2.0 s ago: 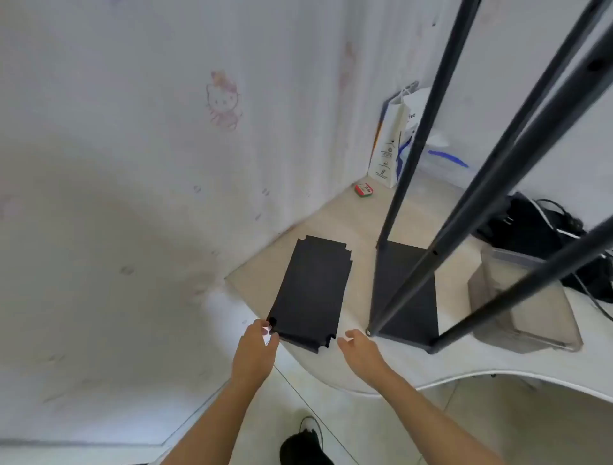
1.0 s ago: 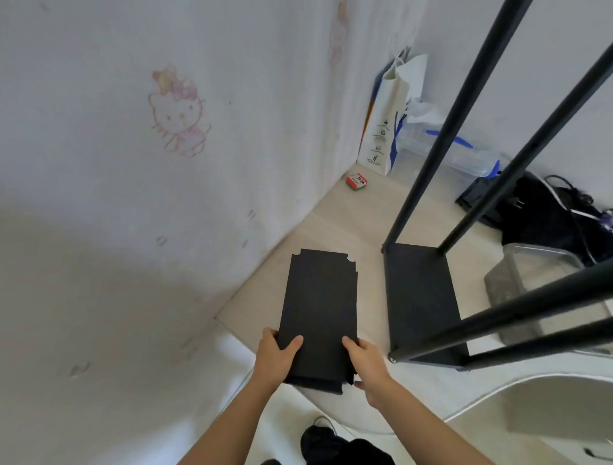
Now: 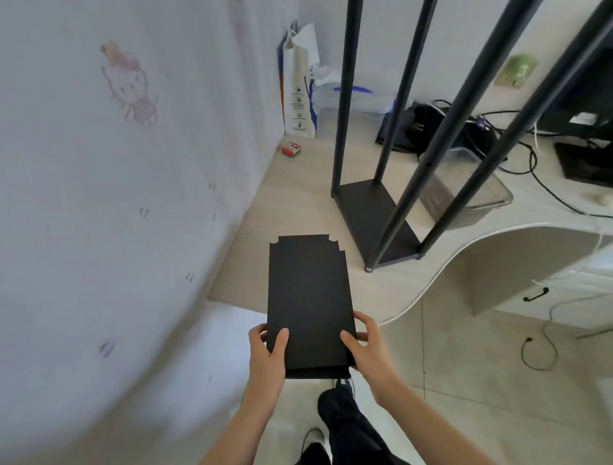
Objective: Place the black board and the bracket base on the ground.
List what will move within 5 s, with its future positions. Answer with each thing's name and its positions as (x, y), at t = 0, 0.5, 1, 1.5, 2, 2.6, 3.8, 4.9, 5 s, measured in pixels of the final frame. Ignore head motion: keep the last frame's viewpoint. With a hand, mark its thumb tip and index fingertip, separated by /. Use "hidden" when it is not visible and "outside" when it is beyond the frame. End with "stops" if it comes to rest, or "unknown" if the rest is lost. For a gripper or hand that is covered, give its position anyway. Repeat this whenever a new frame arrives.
stack of black notched boards: (309, 305) (396, 369) (585, 452) outside outside outside outside outside outside
left hand: (284, 328)/(272, 324) (363, 394)/(347, 367) (533, 452)/(514, 412) outside outside outside/(563, 464) outside/(504, 454) (610, 456)/outside outside
right hand: (344, 332)/(351, 314) (425, 425)/(434, 398) outside outside outside outside outside outside outside

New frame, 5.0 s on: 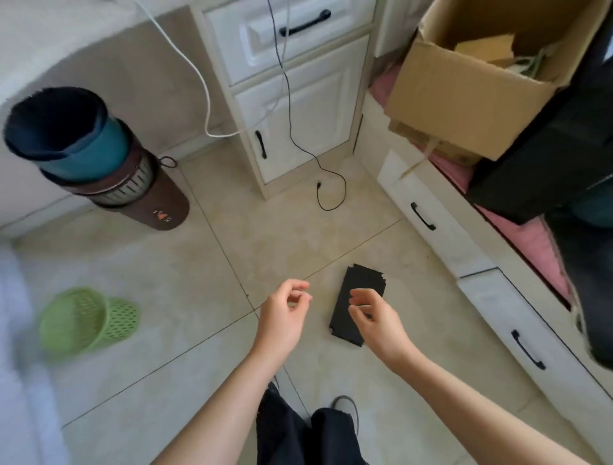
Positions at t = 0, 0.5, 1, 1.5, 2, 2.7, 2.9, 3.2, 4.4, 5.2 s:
left hand: (305, 297)/(311, 292) (37, 395)/(25, 382) outside unknown
right hand: (356, 309)/(352, 298) (169, 304)/(159, 283) outside unknown

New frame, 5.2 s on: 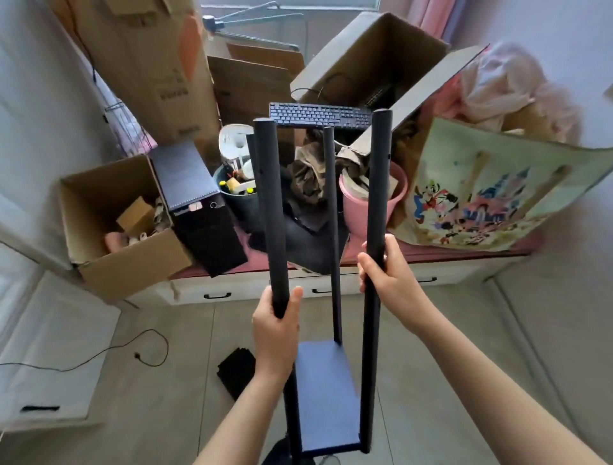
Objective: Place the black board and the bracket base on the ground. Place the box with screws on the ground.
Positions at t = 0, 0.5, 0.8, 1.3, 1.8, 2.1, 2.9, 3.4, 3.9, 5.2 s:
black four-pole bracket base: (326, 395) (393, 358) (397, 334) (359, 326) (346, 326) (346, 324) (344, 332) (317, 349) stops
left hand: (298, 287)/(293, 304) (351, 280)/(349, 280) (361, 307)/(361, 302) (344, 325)/(342, 317) (336, 335)/(335, 333) (343, 337)/(336, 328) (348, 371)/(338, 362) (343, 377)/(340, 366) (288, 463)/(290, 445) outside
right hand: (359, 255)/(366, 253) (399, 288)/(403, 286) (406, 292)/(404, 283) (383, 315)/(381, 303) (375, 326)/(370, 318) (378, 328)/(375, 320) (385, 363)/(381, 351) (386, 349)/(379, 337) (318, 387)/(314, 382) outside

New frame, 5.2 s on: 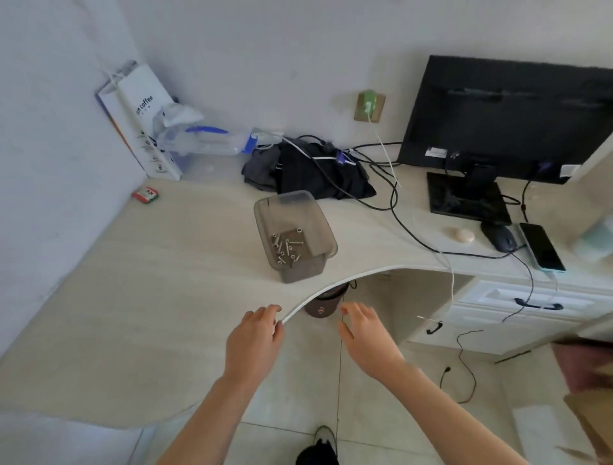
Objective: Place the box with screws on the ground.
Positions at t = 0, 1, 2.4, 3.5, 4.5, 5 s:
translucent plastic box of screws: (294, 236) (289, 221) (284, 250) outside hidden hidden
left hand: (278, 320)/(279, 308) (269, 232)/(266, 217) (253, 230)/(249, 230) outside outside unknown
right hand: (342, 319)/(341, 306) (316, 249)/(324, 258) (332, 265)/(343, 261) outside unknown

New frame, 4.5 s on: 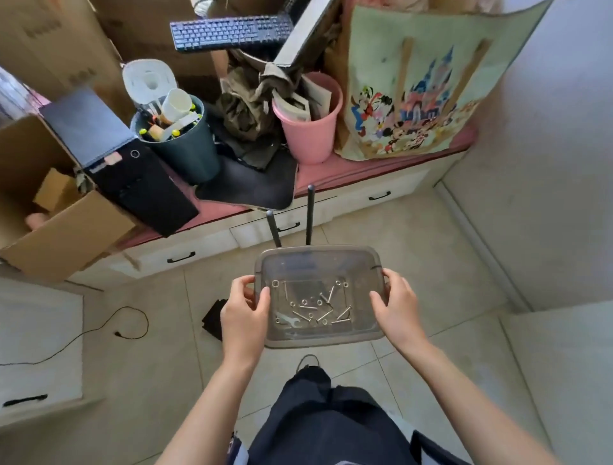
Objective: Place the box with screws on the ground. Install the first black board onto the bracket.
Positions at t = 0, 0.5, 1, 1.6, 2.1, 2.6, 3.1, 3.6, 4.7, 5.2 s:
black four-pole bracket base: (295, 240) (295, 240) (295, 240) (295, 240) (295, 240) (295, 240) (295, 240) (295, 240) (295, 240) (314, 291)
translucent plastic box of screws: (319, 297) (384, 248) (440, 227) (405, 259) (376, 273) stops
left hand: (264, 288)/(257, 281) (338, 236)/(335, 228) (403, 219)/(394, 212) (379, 255)/(372, 250) (356, 272)/(353, 275) (359, 285)/(360, 289) (356, 270)/(352, 270) (357, 276)/(358, 274) (336, 304)/(335, 301) (314, 300)/(303, 296)
right hand: (374, 295)/(380, 274) (431, 251)/(438, 232) (477, 230)/(481, 216) (430, 260)/(435, 251) (396, 269)/(398, 260) (388, 263)/(381, 250) (390, 273)/(394, 271) (385, 274)/(387, 265) (357, 277)/(353, 269) (346, 287)/(342, 273)

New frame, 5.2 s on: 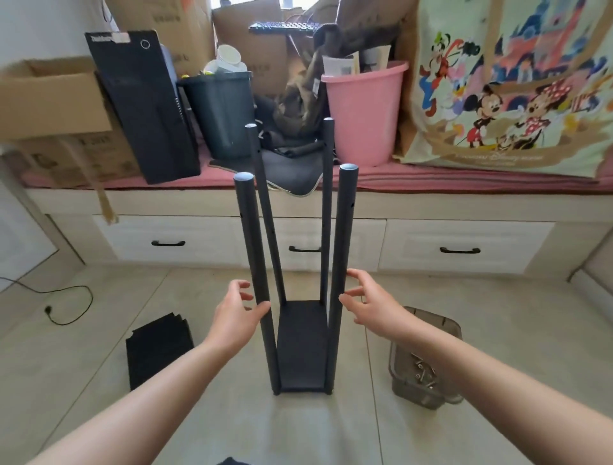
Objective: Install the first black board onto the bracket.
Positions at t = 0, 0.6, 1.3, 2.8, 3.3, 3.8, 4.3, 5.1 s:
stack of black notched boards: (161, 355) (161, 355) (161, 355) (161, 355) (161, 355) (161, 355) (161, 355) (171, 366)
black four-pole bracket base: (304, 345) (283, 352) (279, 356) (281, 365) (281, 360) (286, 358) stops
left hand: (267, 298)/(252, 283) (229, 277)/(227, 269) (225, 305)/(195, 257) (188, 285)/(178, 254) (191, 289)/(177, 263) (147, 317)/(151, 300) (115, 373)/(123, 368) (145, 390)/(137, 394)
right hand: (339, 290)/(342, 268) (274, 304)/(286, 296) (324, 282)/(327, 280) (348, 281)/(353, 268) (328, 268)/(332, 247) (310, 321)/(322, 327) (206, 375)/(211, 385) (177, 390)/(188, 391)

